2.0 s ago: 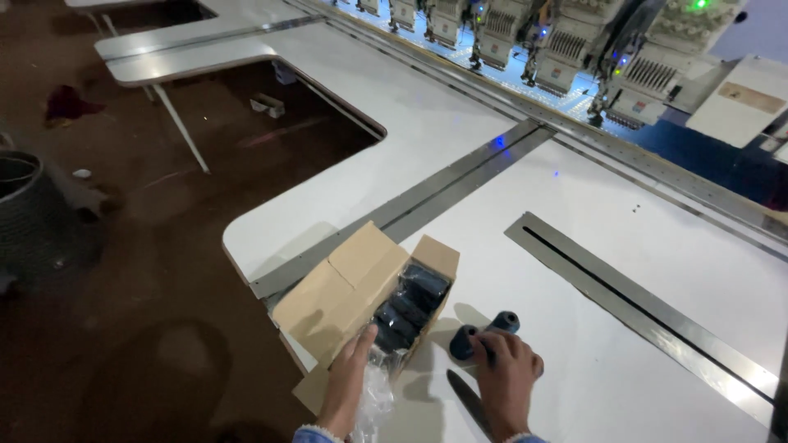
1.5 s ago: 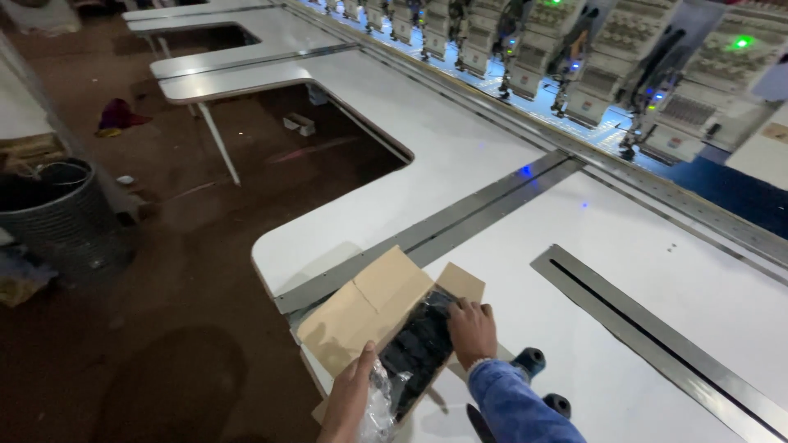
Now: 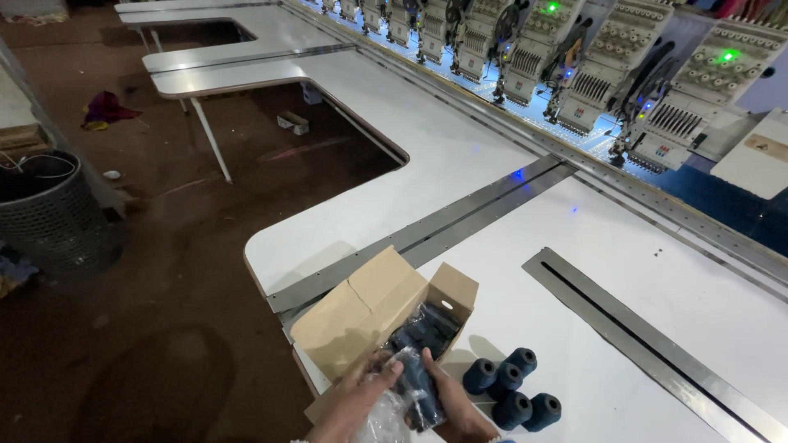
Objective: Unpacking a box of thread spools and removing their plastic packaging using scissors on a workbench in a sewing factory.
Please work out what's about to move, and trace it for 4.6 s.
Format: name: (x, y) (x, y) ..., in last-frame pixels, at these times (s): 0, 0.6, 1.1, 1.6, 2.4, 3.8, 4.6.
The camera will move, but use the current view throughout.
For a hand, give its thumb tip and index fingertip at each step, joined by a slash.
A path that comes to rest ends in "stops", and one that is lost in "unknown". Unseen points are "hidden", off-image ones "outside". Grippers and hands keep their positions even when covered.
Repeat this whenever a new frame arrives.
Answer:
bunch of clear plastic wrappers: (382, 421) (394, 425) (406, 432) outside (415, 414) (401, 431) outside
dark blue thread spool: (417, 389) (419, 387) (430, 406) (435, 403) (581, 380) hidden hidden
left hand: (396, 362)/(392, 355) (398, 361)/(396, 366) (404, 374)/(409, 382) (416, 392)/(417, 398) (407, 384)/(402, 376) (420, 378)/(407, 381) outside
right hand: (422, 347)/(395, 370) (419, 347)/(410, 362) (432, 354)/(422, 369) (458, 358)/(427, 358) (586, 387)/(600, 378) (499, 382)/(486, 397) outside

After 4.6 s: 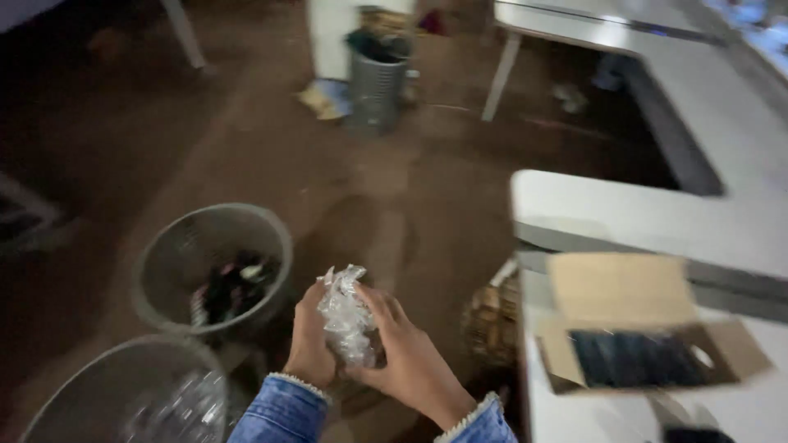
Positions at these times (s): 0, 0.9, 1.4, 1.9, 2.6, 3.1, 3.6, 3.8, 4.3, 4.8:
cardboard box: (628, 326) (628, 326) (628, 326) (628, 326) (612, 324) (618, 311) (641, 305) stops
bunch of clear plastic wrappers: (347, 317) outside (113, 441) hidden hidden hidden hidden hidden hidden hidden
dark blue thread spool: hidden hidden hidden hidden (560, 359) (574, 315) (658, 319) (664, 350) (676, 373) (663, 397)
left hand: (328, 282)/(350, 287) outside (80, 401)/(80, 389) (399, 269)/(392, 243) (560, 359)/(536, 339) (548, 303)/(538, 305) (650, 294)/(639, 305) (691, 338)/(646, 332) (694, 352)/(684, 359) (666, 355)/(664, 370)
right hand: (339, 370)/(351, 284) outside/(100, 416) (149, 391)/(169, 366) (426, 300)/(435, 281) (569, 366)/(576, 373) (585, 332)/(584, 332) (644, 365)/(660, 372) (641, 361)/(678, 351) (706, 378)/(690, 367) (710, 397)/(678, 391)

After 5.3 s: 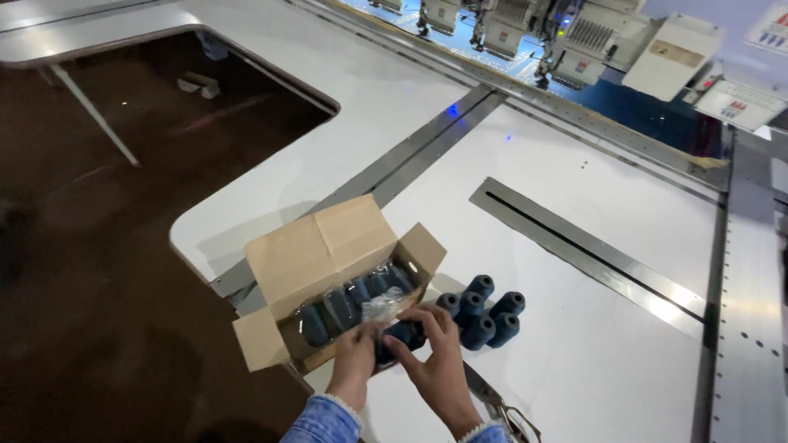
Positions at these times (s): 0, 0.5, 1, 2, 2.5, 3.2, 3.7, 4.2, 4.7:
bunch of clear plastic wrappers: (384, 308) (379, 313) (302, 336) (275, 391) hidden hidden hidden (385, 406) (417, 322)
dark blue thread spool: (400, 338) (505, 360) (505, 334) (503, 344) stops
dark blue thread spool: (313, 325) (313, 325) (313, 325) (308, 302) (352, 311) (374, 341) (404, 364) (405, 353) (435, 350)
left hand: (374, 319)/(388, 327) (374, 301)/(373, 318) (297, 322)/(293, 320) (278, 321)/(297, 332) (347, 330)/(339, 290) (367, 322)/(371, 311) (379, 332)/(386, 332) (387, 350)/(403, 361) (396, 326)/(403, 329)
right hand: (388, 341)/(399, 317) (497, 358)/(505, 342) (497, 347)/(505, 321) (327, 297)/(328, 309) (380, 307)/(383, 300) (390, 321)/(384, 314) (423, 331)/(413, 331) (432, 333)/(409, 318) (432, 363)/(444, 339)

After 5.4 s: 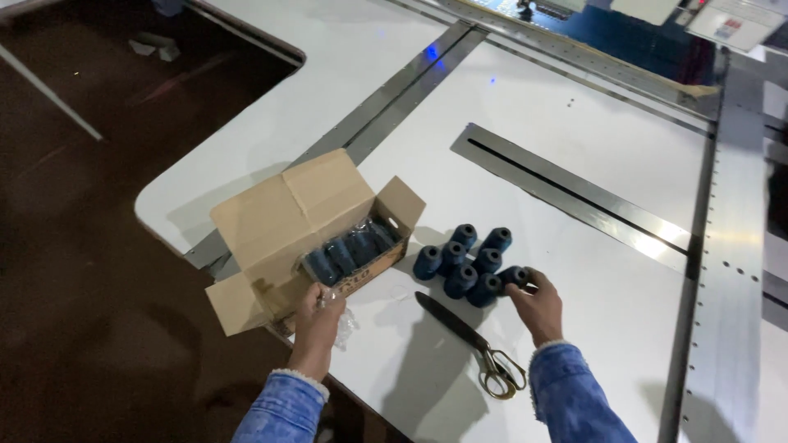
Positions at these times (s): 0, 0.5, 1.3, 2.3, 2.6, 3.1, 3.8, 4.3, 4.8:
bunch of clear plastic wrappers: (340, 320) (269, 342) (273, 346) (356, 352) (355, 335) (354, 310) (399, 314) (360, 316) (265, 325)
dark blue thread spool: (321, 267) (322, 264) (297, 271) (371, 300) (380, 305) (376, 305) (518, 322) (503, 304) (506, 304)
left hand: (341, 303)/(330, 305) (259, 324)/(256, 326) (283, 267)/(301, 274) (346, 291)/(364, 290) (353, 296)/(365, 314) (341, 296)/(353, 292) (387, 274)/(389, 275) (360, 294)/(361, 281) (262, 309)/(258, 294)
right hand: (510, 288)/(520, 272) (326, 262)/(328, 269) (317, 282)/(312, 284) (396, 263)/(387, 276) (396, 283)/(398, 293) (370, 304)/(379, 279) (506, 324)/(525, 305) (504, 319)/(526, 287) (340, 262)/(351, 259)

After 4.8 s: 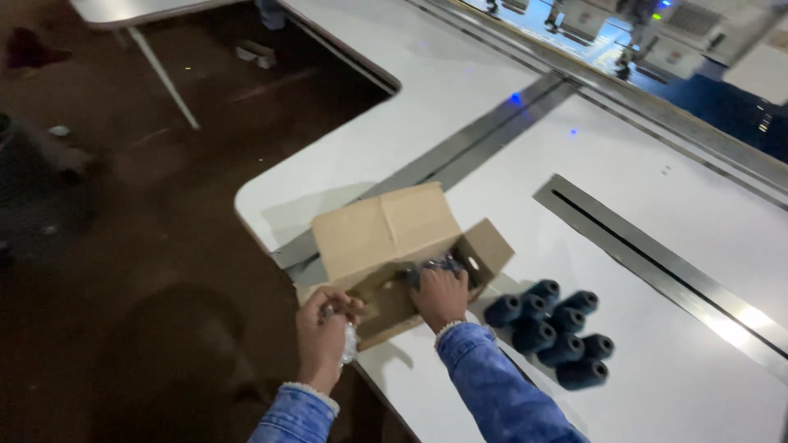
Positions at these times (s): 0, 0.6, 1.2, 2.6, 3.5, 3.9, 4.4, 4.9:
bunch of clear plastic wrappers: (347, 338) (350, 352) (404, 360) (440, 393) (462, 362) (443, 360) (417, 355) (371, 345)
dark blue thread spool: (421, 273) (408, 269) (442, 311) (473, 367) (584, 389) (557, 360) (561, 349) (559, 354)
left hand: (345, 322)/(347, 307) (349, 282)/(374, 305) (429, 297)/(419, 278) (454, 344)/(459, 349) (473, 327)/(459, 338) (446, 336)/(428, 330) (415, 331)/(408, 326) (380, 283)/(370, 303)
right hand: (413, 288)/(423, 288) (421, 281)/(423, 283) (456, 297)/(443, 284) (508, 366)/(485, 313) (571, 395)/(597, 375) (544, 370)/(560, 346) (523, 362)/(524, 338) (423, 274)/(436, 280)

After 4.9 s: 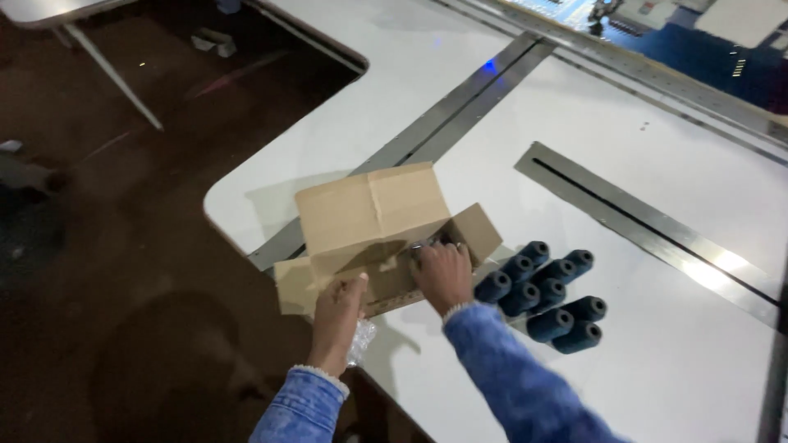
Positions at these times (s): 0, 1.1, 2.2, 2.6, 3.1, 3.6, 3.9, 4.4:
bunch of clear plastic wrappers: (361, 341) (409, 362) (451, 379) (438, 376) (439, 321) (434, 333) (423, 336) (388, 340)
dark blue thread spool: (425, 253) (451, 331) (469, 344) (470, 327) (498, 328) (575, 358) (564, 351) (567, 342)
left hand: (364, 276)/(356, 298) (435, 307)/(426, 307) (442, 316)/(444, 322) (451, 301)/(467, 324) (436, 300)/(440, 307) (445, 278)/(420, 293) (425, 301)/(410, 304) (386, 306)/(366, 308)
right hand: (410, 260)/(424, 265) (470, 296)/(433, 299) (486, 311)/(480, 319) (450, 345)/(458, 302) (490, 351)/(505, 303) (567, 369)/(589, 342) (557, 358)/(574, 329) (502, 311)/(499, 303)

